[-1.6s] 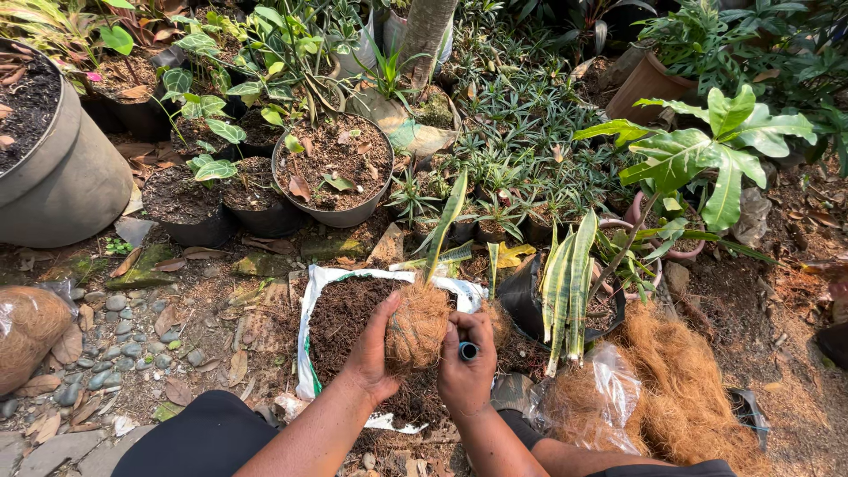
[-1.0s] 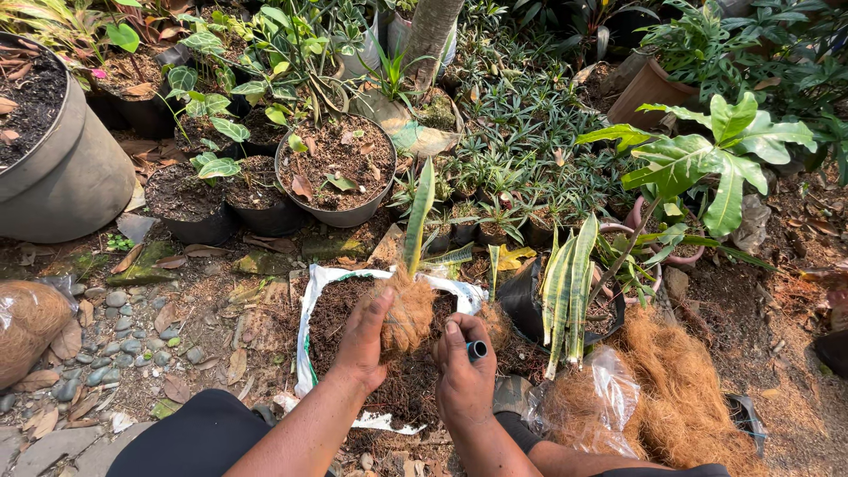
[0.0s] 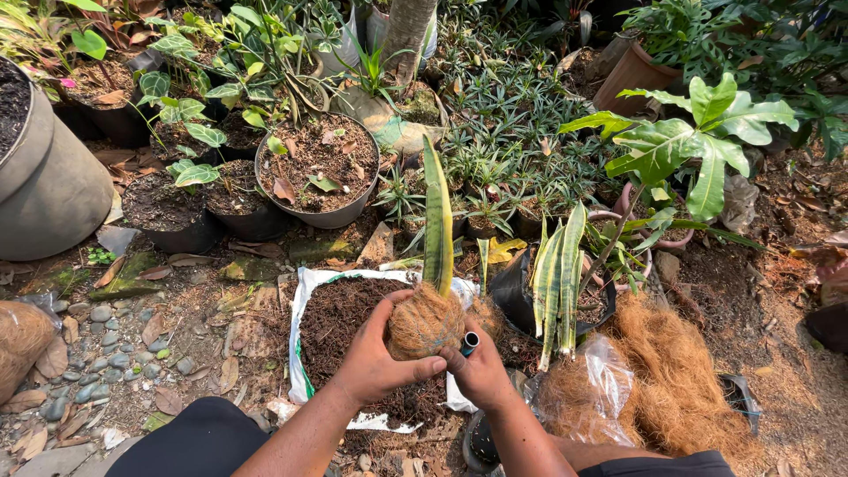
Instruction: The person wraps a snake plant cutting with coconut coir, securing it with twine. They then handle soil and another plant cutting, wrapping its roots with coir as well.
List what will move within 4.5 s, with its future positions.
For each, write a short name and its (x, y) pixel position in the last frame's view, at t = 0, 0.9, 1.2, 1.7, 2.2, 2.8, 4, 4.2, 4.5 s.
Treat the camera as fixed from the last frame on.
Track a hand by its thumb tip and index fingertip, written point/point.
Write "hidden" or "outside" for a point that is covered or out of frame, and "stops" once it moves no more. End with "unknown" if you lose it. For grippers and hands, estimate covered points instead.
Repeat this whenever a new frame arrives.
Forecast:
coir-wrapped ball with snake plant leaf: (427, 321) (487, 335) (485, 359) stops
small teal twine spool: (469, 343) (520, 347) (508, 366) (504, 368) (427, 456) (455, 461) hidden hidden hidden
left hand: (439, 366)/(414, 295) (447, 353)/(409, 289) (439, 354)/(422, 305) (426, 342)/(412, 305) (412, 326)/(396, 301) (415, 323)/(397, 300) (348, 264)/(349, 259) (330, 298)/(335, 305) (344, 325)/(325, 337)
right hand: (445, 350)/(438, 311) (494, 355)/(498, 336) (485, 373)/(510, 357) (489, 374)/(516, 361) (431, 460)/(428, 450) (492, 330)/(496, 330) (518, 293)/(525, 280) (401, 320)/(401, 293) (379, 336)/(378, 294)

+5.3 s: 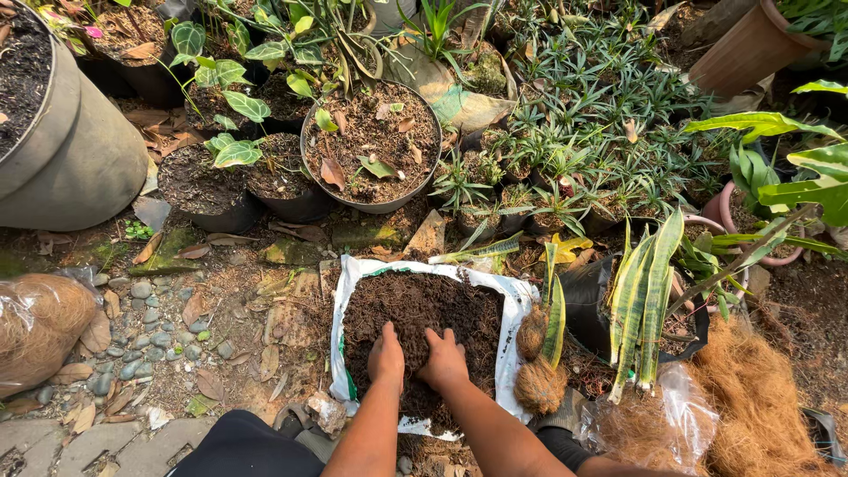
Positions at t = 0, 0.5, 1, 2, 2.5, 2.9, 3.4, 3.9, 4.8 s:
clump of dark soil: (416, 355) (447, 326) (436, 315) (428, 320) (428, 314) (427, 319) (438, 322) (440, 328) (436, 319)
left hand: (388, 318)/(393, 326) (427, 300)/(439, 291) (407, 289)/(436, 289) (408, 299)/(436, 293) (401, 297)/(435, 298) (405, 295)/(431, 297) (415, 292)/(442, 297) stops
right hand: (419, 374)/(426, 329) (451, 315)/(453, 300) (478, 288)/(489, 266) (451, 295)/(442, 290) (434, 319)/(424, 318) (436, 322)/(427, 317) (444, 311)/(442, 301) (456, 301)/(447, 300) (445, 305)/(441, 296)

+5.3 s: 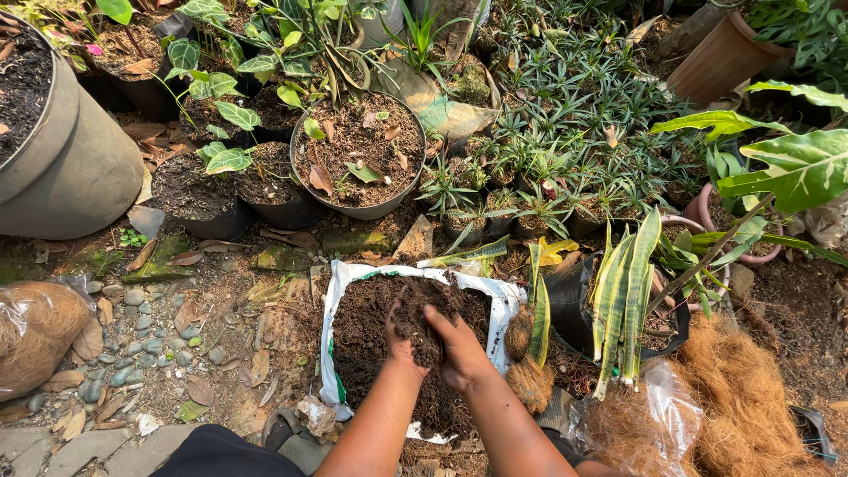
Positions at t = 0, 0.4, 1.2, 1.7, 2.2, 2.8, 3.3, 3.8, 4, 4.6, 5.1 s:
clump of dark soil: (421, 315) (419, 309) (417, 310) (416, 312) (424, 315) (424, 320) (418, 321) (421, 321) (425, 325) (452, 328) (477, 336)
yellow-edged snake plant leaf cutting: (607, 293) (607, 293) (607, 293) (607, 293) (607, 293) (607, 293) (607, 293) (607, 293) (607, 293) (622, 288) (647, 290)
left hand: (401, 292)/(427, 293) (392, 294)/(421, 291) (386, 302)/(418, 294) (393, 298)/(422, 293) (405, 300)/(432, 297) (403, 301)/(432, 297) (395, 304)/(425, 298) (392, 310)/(424, 301) (397, 312)/(426, 299) (434, 303)/(467, 293) (461, 307)/(498, 304)
right hand: (429, 310)/(422, 305) (415, 321)/(415, 311) (415, 329)/(422, 302) (422, 318)/(421, 303) (430, 312)/(431, 298) (426, 307)/(436, 296) (419, 315)/(430, 296) (420, 318)/(431, 297) (422, 320)/(433, 299) (583, 334)/(605, 322) (672, 334)/(653, 327)

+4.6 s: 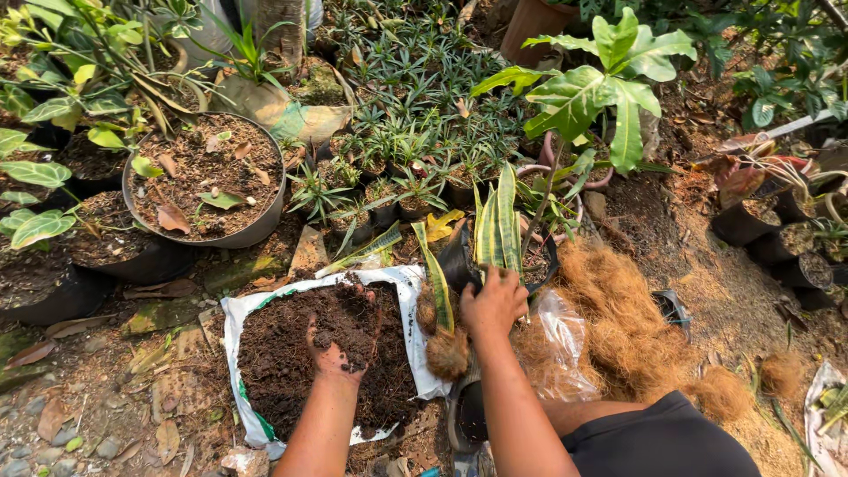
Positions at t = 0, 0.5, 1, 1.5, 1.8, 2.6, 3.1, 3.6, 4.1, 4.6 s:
clump of dark soil: (344, 322) (367, 321) (348, 318) (312, 334) (306, 349) (272, 347) (256, 352) (277, 349) (305, 331) (333, 302)
yellow-edged snake plant leaf cutting: (488, 238) (509, 234) (345, 228) (274, 271) (252, 276) (186, 305) (164, 303) (193, 294) (229, 274) (283, 238)
left hand: (321, 304)/(349, 284) (345, 299)/(379, 285) (323, 303)/(352, 284) (283, 309)/(311, 296) (266, 318)/(308, 306) (249, 325)/(261, 315) (229, 328)/(245, 317) (252, 321)/(265, 314) (285, 310)/(286, 307) (312, 297)/(303, 301)
right hand: (468, 288)/(483, 271) (533, 263)/(522, 263) (407, 294)/(404, 269) (332, 330)/(337, 325) (312, 340)/(315, 328) (315, 391)/(320, 335) (295, 393)/(291, 345) (321, 373)/(310, 344) (369, 284)/(343, 285) (333, 296)/(348, 270)

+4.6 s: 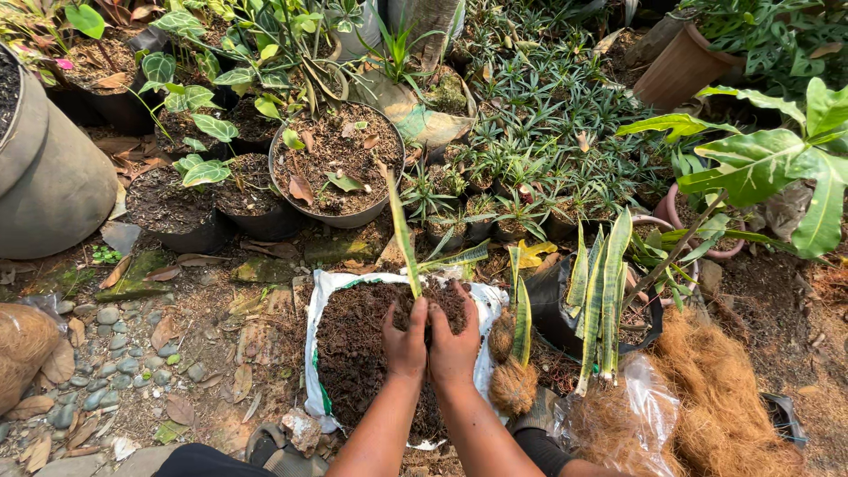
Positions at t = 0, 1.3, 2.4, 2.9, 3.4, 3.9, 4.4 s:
clump of dark soil: (432, 311) (451, 332) (415, 330) (429, 331) (454, 341) (472, 337) (464, 330)
yellow-edged snake plant leaf cutting: (403, 238) (479, 258) (396, 244) (412, 241) (467, 255) (501, 251) (500, 247)
left hand: (413, 301)/(399, 301) (436, 311)/(440, 286) (425, 320)/(427, 316) (378, 310)/(413, 301) (433, 321)/(453, 301) (451, 316)/(470, 294) (477, 325)/(471, 301)
right hand: (436, 307)/(455, 284) (466, 315)/(448, 307) (451, 316)/(427, 291) (474, 311)/(450, 287) (476, 321)/(455, 315) (502, 311)/(479, 302) (492, 319)/(475, 307)

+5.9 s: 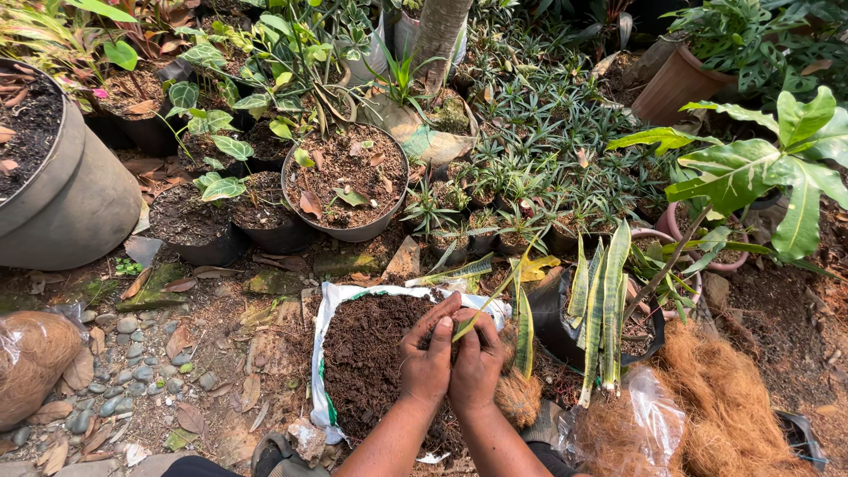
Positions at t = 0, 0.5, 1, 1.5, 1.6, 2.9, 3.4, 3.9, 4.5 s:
clump of dark soil: (450, 344) (445, 331) (436, 341) (432, 334) (424, 329) (453, 325) (456, 340) (454, 329) (458, 332)
yellow-edged snake plant leaf cutting: (494, 294) (485, 254) (431, 268) (385, 258) (371, 255) (506, 251) (461, 270) (488, 267) (498, 280)
left hand: (447, 321)/(457, 304) (400, 302)/(439, 290) (414, 306)/(437, 294) (399, 307)/(426, 304) (389, 306)/(422, 301) (420, 303)/(441, 275) (440, 309)/(452, 308) (469, 326)/(448, 298) (454, 313)/(451, 302)
right hand: (462, 324)/(457, 324) (470, 305)/(455, 299) (443, 314)/(433, 312) (469, 303)/(440, 282) (488, 299)/(456, 274) (486, 298)/(462, 291) (491, 302)/(473, 294) (491, 312)/(463, 301) (471, 311)/(461, 296)

